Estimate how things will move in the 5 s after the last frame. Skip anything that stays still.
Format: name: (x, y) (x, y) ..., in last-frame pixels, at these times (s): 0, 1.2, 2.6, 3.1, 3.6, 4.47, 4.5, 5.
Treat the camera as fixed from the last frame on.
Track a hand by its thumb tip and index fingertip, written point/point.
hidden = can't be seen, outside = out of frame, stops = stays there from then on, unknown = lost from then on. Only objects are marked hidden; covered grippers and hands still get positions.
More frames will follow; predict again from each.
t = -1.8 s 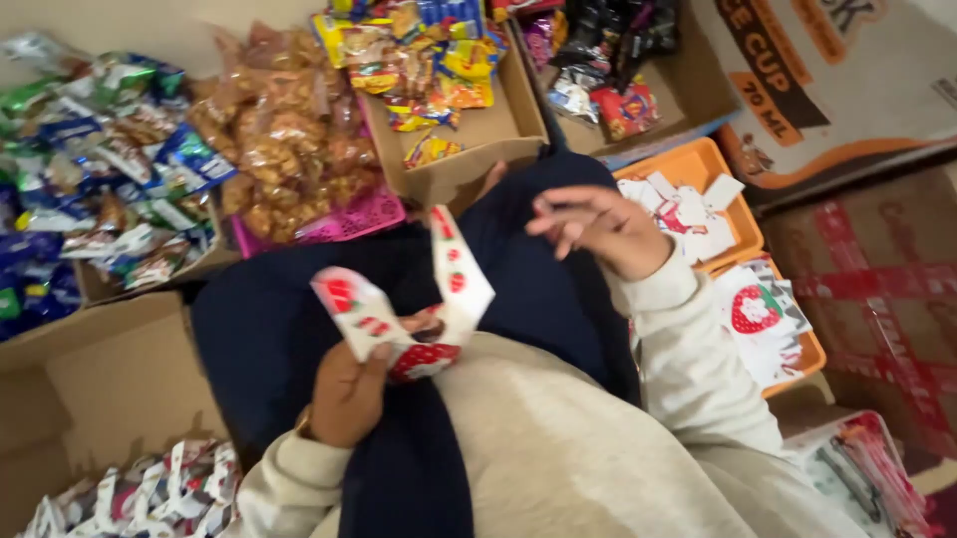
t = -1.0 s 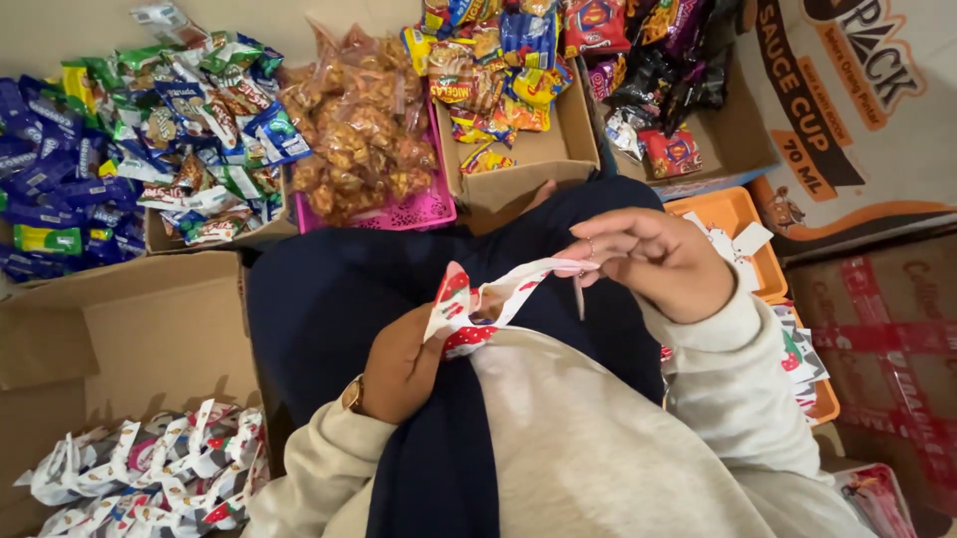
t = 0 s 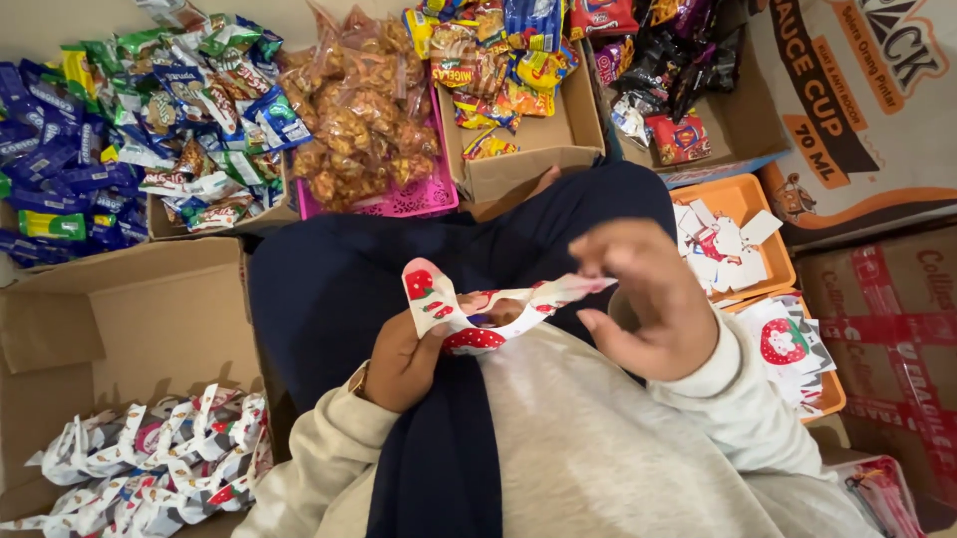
strawberry-print bunny-ear gift bag: (476, 327) (462, 329) (471, 332) (463, 329) (467, 315) (469, 294) (469, 294) (489, 314)
left hand: (447, 314)/(467, 327) (414, 298)/(454, 286) (412, 301)/(448, 292) (408, 289)/(448, 273) (430, 289)/(419, 266) (445, 298)/(438, 269) (444, 299)/(438, 270) (466, 323)/(491, 330)
right hand: (581, 311)/(604, 246) (547, 313)/(542, 298) (504, 294)/(490, 248) (489, 297)/(484, 258) (495, 272)/(487, 244) (499, 264)/(496, 237) (499, 265)/(496, 238) (487, 310)/(486, 294)

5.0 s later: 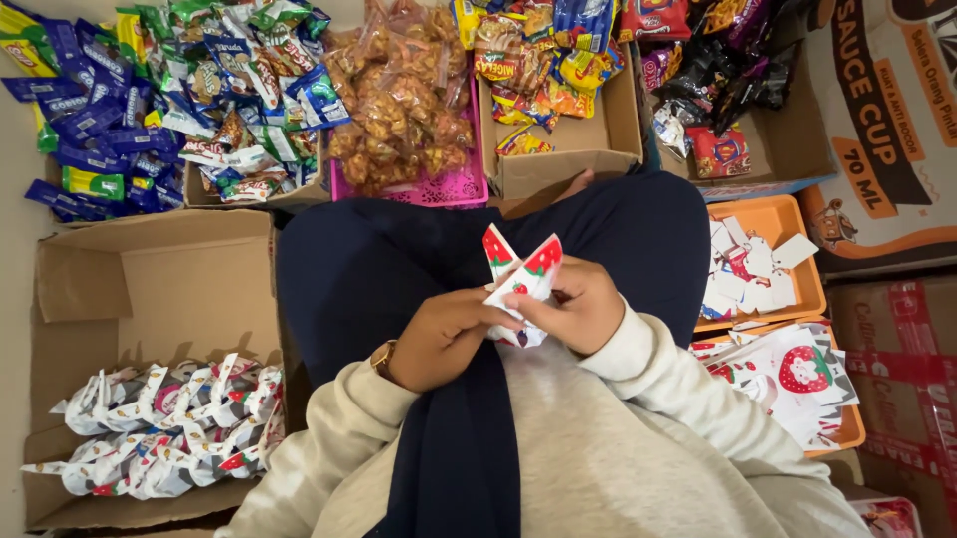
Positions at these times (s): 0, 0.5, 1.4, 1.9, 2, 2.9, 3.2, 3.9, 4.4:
strawberry-print bunny-ear gift bag: (517, 311) (512, 319) (497, 319) (478, 303) (476, 300) (519, 317) (516, 317) (476, 289) (496, 311)
left hand: (493, 317)/(518, 327) (469, 294)/(465, 245) (486, 303)/(493, 269) (447, 255)/(438, 225) (440, 251)/(430, 223) (509, 309)/(518, 295) (513, 317)/(512, 299) (442, 252)/(472, 248) (472, 285)/(491, 284)
right hand: (515, 307)/(516, 291) (525, 309)/(507, 305) (513, 309)/(513, 305) (511, 331)/(496, 325) (511, 334)/(495, 330) (529, 291)/(549, 261) (507, 307)/(509, 272) (510, 337)/(488, 313) (494, 355)/(479, 272)

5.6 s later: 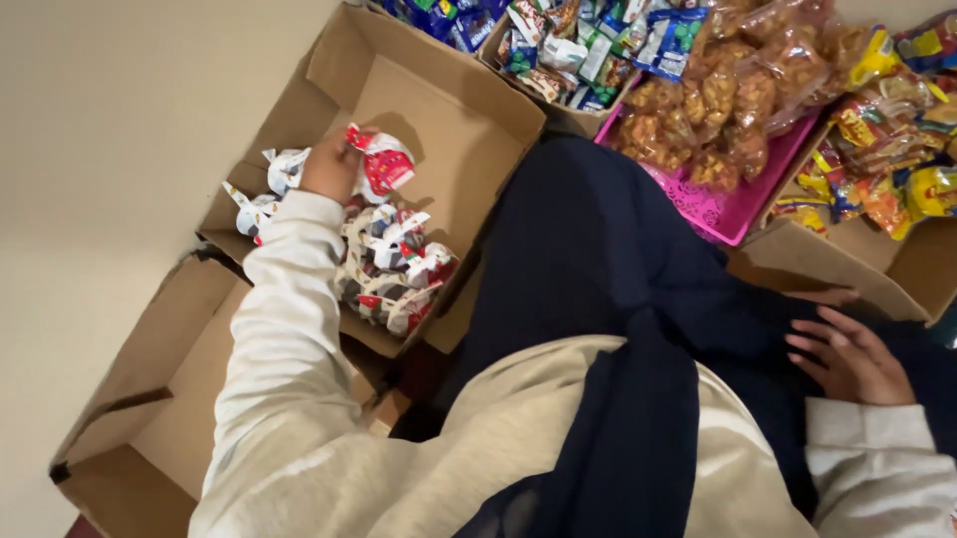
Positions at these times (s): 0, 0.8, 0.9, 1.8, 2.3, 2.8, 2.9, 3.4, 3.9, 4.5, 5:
strawberry-print bunny-ear gift bag: (384, 164) (359, 146) (350, 142) (345, 125) stops
strawberry-print bunny-ear gift bag: outside outside outside outside outside outside outside outside outside (896, 320) (844, 313)
left hand: (349, 159)/(372, 134) (342, 138)/(346, 125) (333, 130)/(333, 122) (465, 106)/(473, 93) (573, 188)/(566, 151) (574, 153)/(532, 132) (574, 150)/(530, 128) (584, 152)/(548, 121) (833, 295)/(908, 233) (869, 315)/(924, 317) (833, 294)/(861, 293)
right hand: (841, 340)/(823, 310) (867, 336)/(851, 313) (866, 335)/(849, 313) outside outside outside outside outside outside (846, 324)/(861, 323) (821, 314)/(825, 305)

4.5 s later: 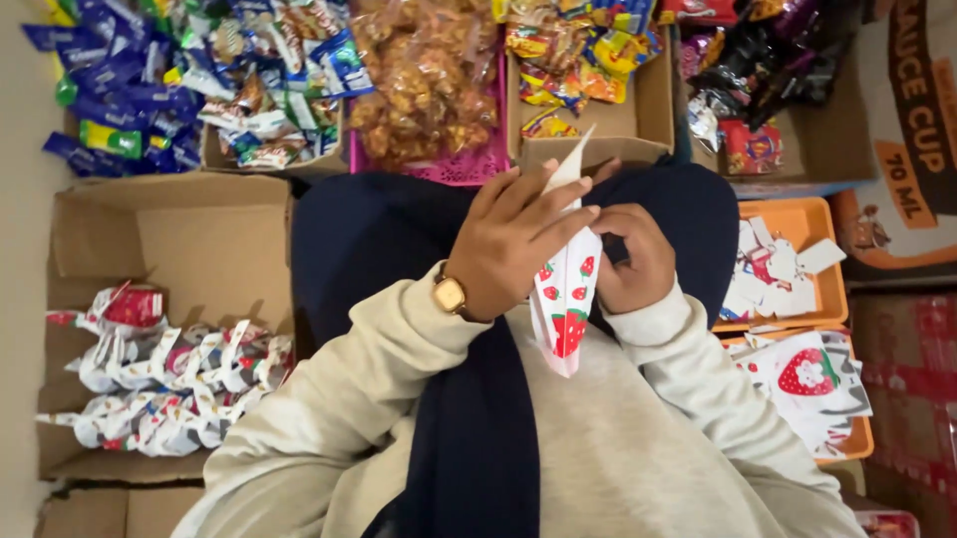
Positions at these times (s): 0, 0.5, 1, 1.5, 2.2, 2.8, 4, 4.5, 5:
strawberry-print bunny-ear gift bag: (567, 232) (538, 248) (520, 252) (524, 260) (527, 253) (525, 255) (512, 265) (492, 255) (425, 191)
left hand: (569, 229)/(603, 206) (537, 228)/(558, 214) (494, 244)/(512, 229) (503, 245)/(496, 251) (499, 243)/(497, 242) (495, 242)/(502, 239) (495, 264)/(520, 246) (460, 256)/(469, 253) (392, 204)/(411, 167)
right hand: (580, 236)/(592, 226) (562, 239)/(557, 231) (556, 250)/(553, 239) (558, 250)/(560, 251) (549, 259)/(538, 244) (559, 251)/(551, 244) (542, 291)/(522, 272) (532, 310)/(523, 298) (499, 137)/(511, 131)

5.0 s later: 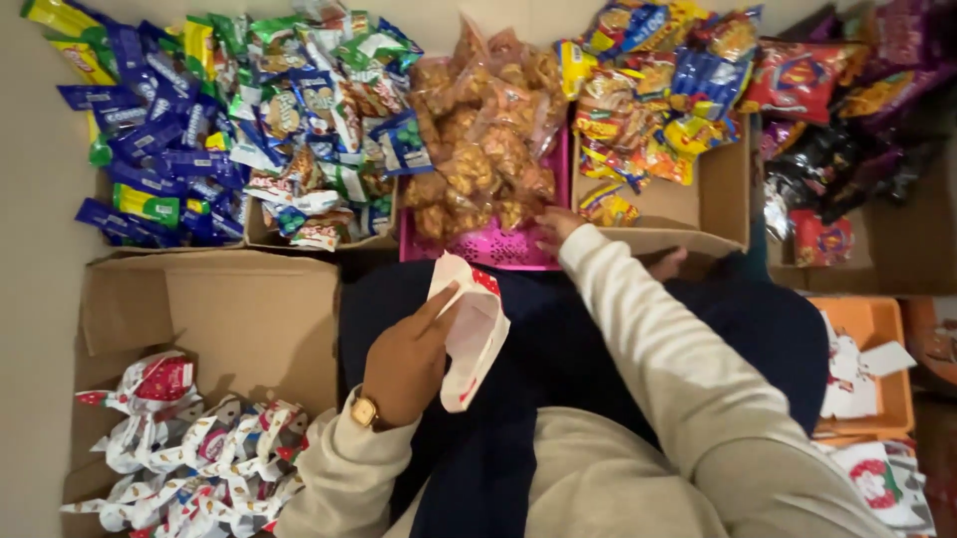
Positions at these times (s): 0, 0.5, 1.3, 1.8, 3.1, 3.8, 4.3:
strawberry-print bunny-ear gift bag: (471, 324) (457, 310) (464, 362) (471, 419) (454, 430) (453, 359) (445, 359)
clear packet of brown fried snacks: (516, 212) (506, 220) (481, 431) (465, 495) (434, 487) (412, 383) (411, 371)
white, green and brown snack packet: (317, 233) (317, 233) (317, 233) (317, 233) (317, 233) (331, 221) (341, 230)
left hand: (434, 331)/(458, 297) (427, 323)/(451, 293) (426, 376)/(459, 340) (437, 428)/(477, 387) (407, 419)/(451, 388) (355, 252)/(354, 214) (348, 244)/(345, 215)
right hand: (538, 215)/(550, 206) (512, 229)/(515, 237) (523, 393)/(509, 353) (495, 421)/(464, 398) (471, 436)/(451, 425) (472, 393)/(455, 368) (467, 388)/(452, 364)

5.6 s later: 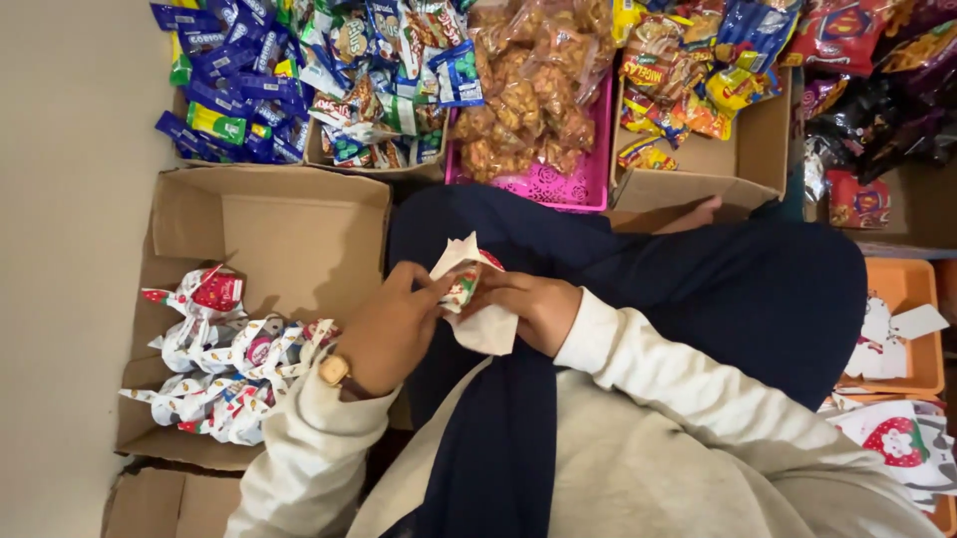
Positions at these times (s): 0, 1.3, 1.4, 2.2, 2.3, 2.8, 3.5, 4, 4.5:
strawberry-print bunny-ear gift bag: (477, 303) (481, 316) (483, 317) (472, 282) (474, 267) (469, 241) (454, 243) (465, 298) (478, 316)
white, green and brown snack packet: (462, 288) hidden hidden (442, 272) (442, 255) (434, 208) (421, 208) hidden hidden
blue snack packet: hidden hidden hidden hidden hidden (298, 121) (292, 143) (418, 279) (463, 282)
left hand: (438, 311)/(454, 283) (453, 276)/(484, 241) (454, 272)/(488, 246) (440, 230)/(445, 191) (410, 203)/(408, 168) (318, 125)/(295, 120) (295, 157)/(276, 139) (423, 294)/(419, 260) (462, 296)/(464, 269)
right hand: (483, 315)/(470, 303) (502, 317)/(486, 313) (501, 315)/(485, 312) (491, 293)/(475, 283) (500, 290)/(483, 272) (503, 260)/(480, 236) (479, 264)/(460, 240) (480, 315)/(471, 297) (478, 323)/(470, 308)

